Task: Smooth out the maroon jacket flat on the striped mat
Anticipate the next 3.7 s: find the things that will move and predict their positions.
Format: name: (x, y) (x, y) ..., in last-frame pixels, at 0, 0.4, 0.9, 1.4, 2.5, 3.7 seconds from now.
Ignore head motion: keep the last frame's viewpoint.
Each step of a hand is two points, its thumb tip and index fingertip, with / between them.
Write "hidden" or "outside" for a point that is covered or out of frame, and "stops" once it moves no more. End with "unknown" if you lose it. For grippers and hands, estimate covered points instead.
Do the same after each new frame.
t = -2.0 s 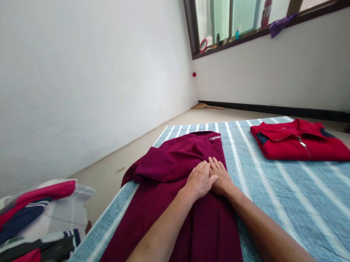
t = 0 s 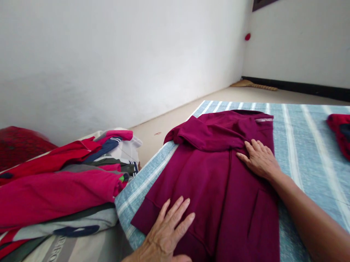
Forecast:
left hand: outside/(195, 218) (184, 260)/(197, 218) (199, 259)/(214, 253) unknown

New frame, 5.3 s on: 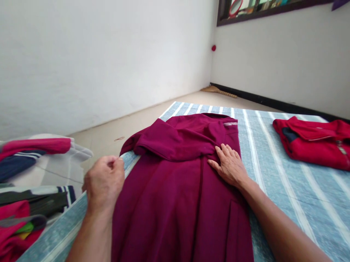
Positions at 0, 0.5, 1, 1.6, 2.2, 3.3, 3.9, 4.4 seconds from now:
maroon jacket: (185, 176) (185, 176) (185, 176) (187, 169) (190, 170) (193, 168) stops

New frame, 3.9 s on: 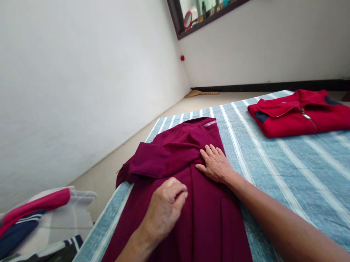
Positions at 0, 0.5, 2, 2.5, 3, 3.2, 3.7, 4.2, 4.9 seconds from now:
maroon jacket: (179, 176) (179, 176) (179, 176) (179, 176) (180, 182) (181, 181) (183, 182) (184, 184) (179, 185)
left hand: (185, 191)/(189, 197) (203, 198)/(204, 208) (87, 205)/(83, 219) (134, 179)/(137, 179) (182, 162)/(185, 160) (182, 163)/(185, 160) (183, 162)/(186, 163) (183, 162)/(186, 166) (171, 157)/(175, 161)

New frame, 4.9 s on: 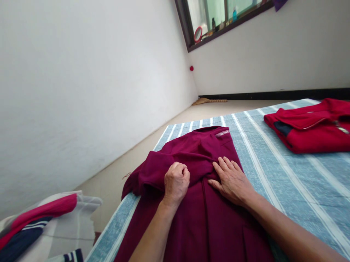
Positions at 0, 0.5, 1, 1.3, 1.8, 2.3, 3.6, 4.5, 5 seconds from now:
left hand: (183, 168)/(187, 172) (103, 188)/(104, 194) (113, 214)/(111, 224) (115, 198)/(119, 191) (165, 181)/(169, 182) (125, 195)/(128, 194) (128, 192)/(131, 190) unknown
right hand: (210, 180)/(213, 163) (210, 180)/(213, 164) (211, 181)/(214, 164) (212, 181)/(214, 166) (212, 183)/(215, 166) (214, 187)/(216, 167) (215, 188)/(217, 168) (212, 184)/(215, 166) (211, 182)/(214, 165)

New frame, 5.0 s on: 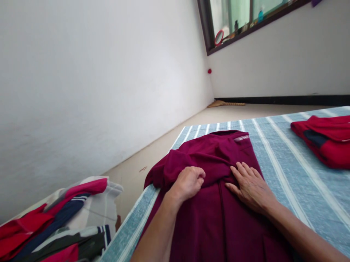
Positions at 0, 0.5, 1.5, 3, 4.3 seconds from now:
left hand: (200, 181)/(205, 183) (204, 182)/(207, 183) (202, 179)/(207, 182) (188, 163)/(191, 166) (195, 175)/(194, 179)

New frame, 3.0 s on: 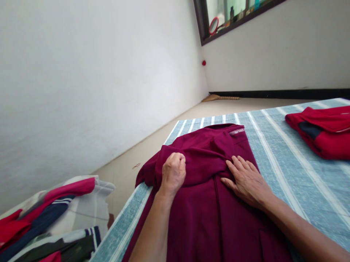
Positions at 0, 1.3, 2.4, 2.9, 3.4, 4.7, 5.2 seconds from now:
maroon jacket: (202, 193) (203, 196) (212, 200) (204, 201) (204, 201) (203, 207) (204, 208)
left hand: (182, 159)/(184, 163) (188, 172)/(188, 176) (206, 191)/(207, 196) (170, 173)/(172, 178) (115, 203)/(118, 203) (157, 199)/(160, 200) (158, 198)/(161, 199)

